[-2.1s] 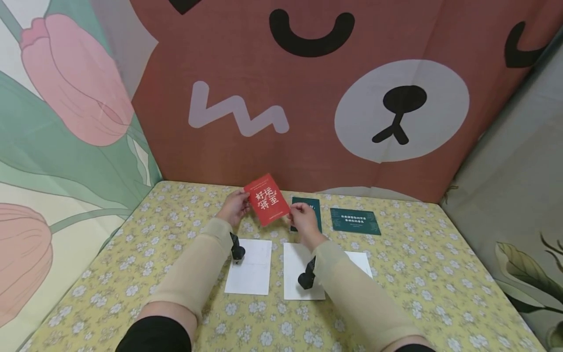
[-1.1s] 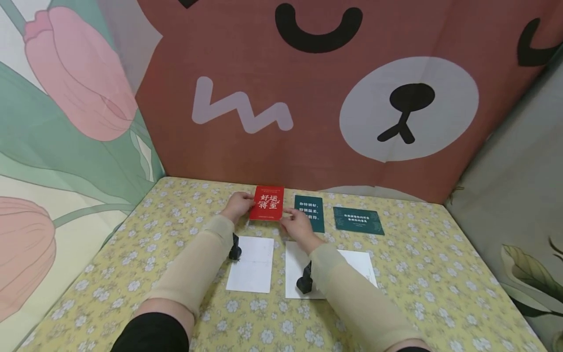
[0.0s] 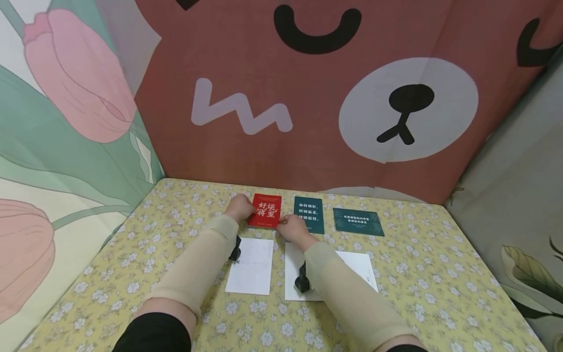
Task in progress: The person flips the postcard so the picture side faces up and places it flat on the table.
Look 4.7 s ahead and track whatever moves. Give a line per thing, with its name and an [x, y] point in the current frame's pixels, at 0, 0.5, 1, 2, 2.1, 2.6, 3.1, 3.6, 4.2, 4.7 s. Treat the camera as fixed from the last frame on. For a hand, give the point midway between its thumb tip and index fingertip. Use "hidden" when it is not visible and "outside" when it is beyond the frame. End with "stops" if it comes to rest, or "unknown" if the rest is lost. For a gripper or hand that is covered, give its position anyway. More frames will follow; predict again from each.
orange postcard with white back: [251, 265] [251, 265] [251, 265] [251, 265] [251, 265] [251, 263] [251, 263] [249, 259] [250, 252] [249, 243]
left hand: [256, 212] [255, 207] [248, 208] [231, 259] [233, 263] [234, 263] [233, 263] [234, 265] [243, 270] [234, 263]
right hand: [280, 225] [279, 223] [279, 225] [274, 249] [275, 250] [275, 251] [274, 248] [267, 243] [267, 236] [270, 225]

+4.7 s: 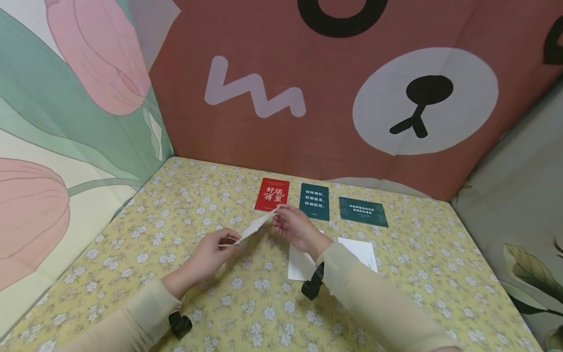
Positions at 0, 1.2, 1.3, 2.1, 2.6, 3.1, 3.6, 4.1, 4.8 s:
orange postcard with white back: [256, 226] [248, 223] [246, 224] [244, 235] stops
left hand: [241, 243] [219, 223] [218, 225] [218, 238] [217, 240] [217, 241] [226, 225] [247, 226] [280, 256]
right hand: [278, 210] [277, 222] [277, 222] [270, 240] [267, 243] [266, 244] [272, 238] [294, 229] [326, 230]

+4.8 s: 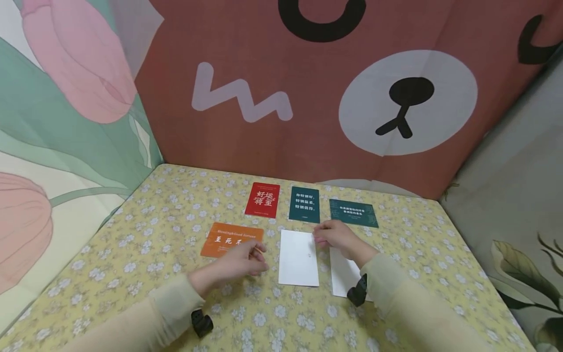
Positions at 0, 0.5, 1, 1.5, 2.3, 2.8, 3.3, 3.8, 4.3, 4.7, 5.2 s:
blue postcard with white back: [298, 257] [298, 257] [298, 257] [298, 258] [298, 250] [296, 245] [295, 237] [297, 236] [294, 223] [292, 223] [288, 242]
left hand: [270, 260] [281, 267] [284, 272] [286, 272] [287, 263] [282, 261] [279, 250] [280, 250] [269, 235] [267, 236] [262, 232]
right hand: [316, 233] [317, 246] [317, 251] [317, 250] [318, 240] [317, 235] [318, 232] [320, 227] [322, 226] [320, 229] [316, 235]

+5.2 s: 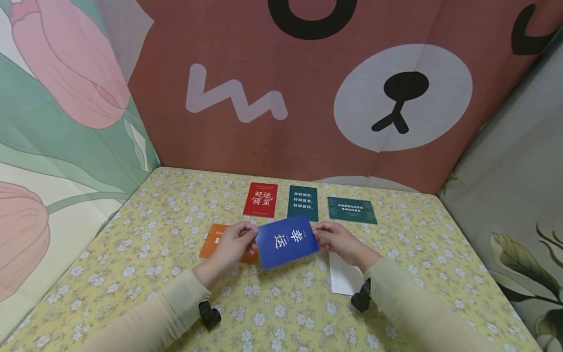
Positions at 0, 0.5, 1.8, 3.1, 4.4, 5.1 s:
blue postcard with white back: [287, 242] [289, 236] [294, 253] stops
left hand: [259, 232] [263, 242] [276, 280] [274, 281] [289, 266] [315, 267]
right hand: [315, 233] [319, 226] [312, 231] [309, 234] [332, 227] [364, 237]

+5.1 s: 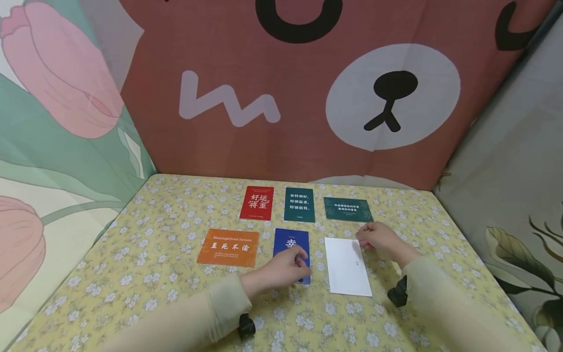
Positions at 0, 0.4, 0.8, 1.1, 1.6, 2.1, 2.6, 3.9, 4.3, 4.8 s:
green postcard with large characters and white back: [347, 266] [347, 266] [347, 266] [347, 266] [350, 265] [350, 265] [350, 264] [344, 252] [343, 252] [346, 241]
left hand: [313, 268] [325, 280] [333, 284] [337, 283] [339, 284] [340, 275] [341, 274] [340, 272] [340, 272] [341, 265]
right hand: [360, 236] [370, 246] [369, 249] [369, 249] [368, 246] [365, 248] [363, 248] [356, 232] [356, 227] [361, 218]

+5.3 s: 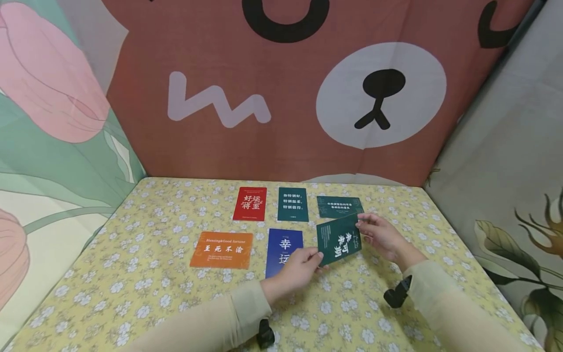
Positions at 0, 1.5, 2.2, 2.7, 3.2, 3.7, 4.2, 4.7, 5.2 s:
green postcard with large characters and white back: [339, 240] [334, 243] [343, 247] [349, 256] stops
left hand: [327, 261] [310, 244] [323, 256] [336, 277] [339, 280] [339, 282] [342, 283] stops
right hand: [358, 220] [361, 233] [367, 232] [367, 234] [363, 235] [358, 234] stops

